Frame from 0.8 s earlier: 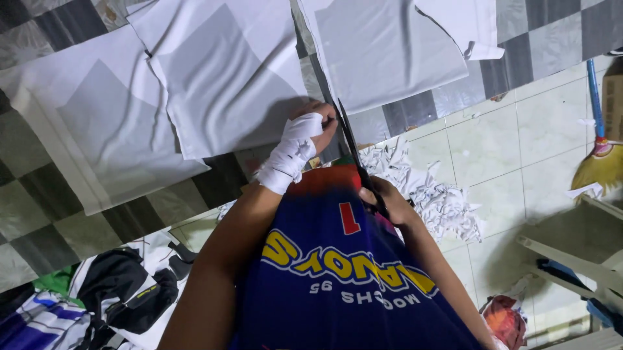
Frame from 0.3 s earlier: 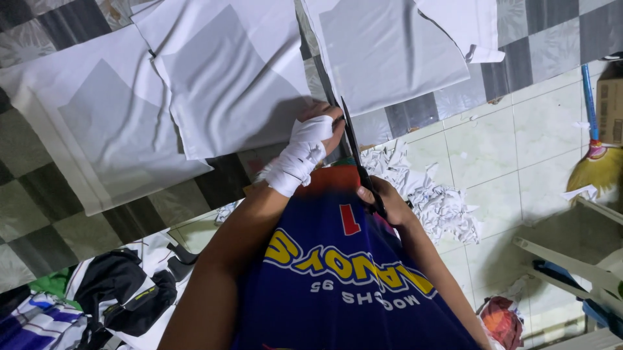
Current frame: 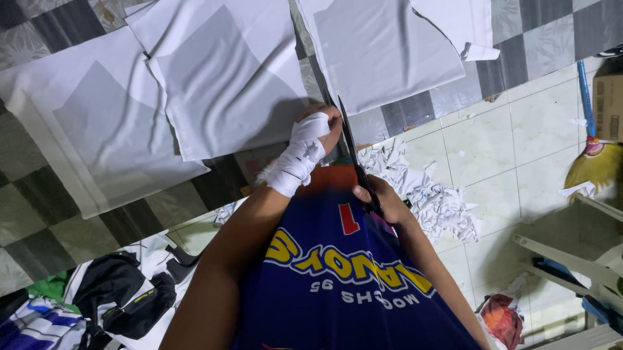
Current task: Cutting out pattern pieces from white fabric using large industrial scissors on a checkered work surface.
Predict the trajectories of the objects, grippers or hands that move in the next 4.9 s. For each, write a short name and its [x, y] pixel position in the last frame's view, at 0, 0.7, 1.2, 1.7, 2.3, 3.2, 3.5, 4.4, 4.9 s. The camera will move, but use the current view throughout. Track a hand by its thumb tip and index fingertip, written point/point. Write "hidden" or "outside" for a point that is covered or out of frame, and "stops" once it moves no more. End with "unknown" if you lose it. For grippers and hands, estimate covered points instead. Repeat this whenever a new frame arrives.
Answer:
large black scissors: [357, 165] [356, 166] [361, 174] [360, 171] [359, 171] [359, 171] [357, 170] [355, 162] [352, 151]
right hand: [346, 180]/[356, 192] [341, 181]/[354, 193] [360, 203]/[366, 211] [355, 195]/[362, 206] [350, 193]/[359, 204] [350, 194]/[361, 203] [350, 194]/[361, 203] [347, 181]/[357, 193] [343, 173]/[353, 185]

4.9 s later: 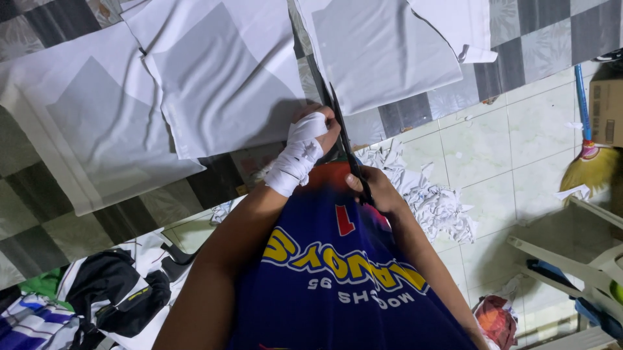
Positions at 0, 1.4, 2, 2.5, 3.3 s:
large black scissors: [349, 153] [341, 117] [336, 105] [336, 108] [337, 98]
left hand: [334, 122]/[331, 121] [337, 128]/[332, 121] [338, 127]/[331, 127] [317, 50]/[312, 57] [321, 53]/[321, 58]
right hand: [340, 174]/[351, 187] [335, 136]/[345, 157] [327, 126]/[339, 146] [329, 132]/[345, 150] [328, 120]/[339, 141]

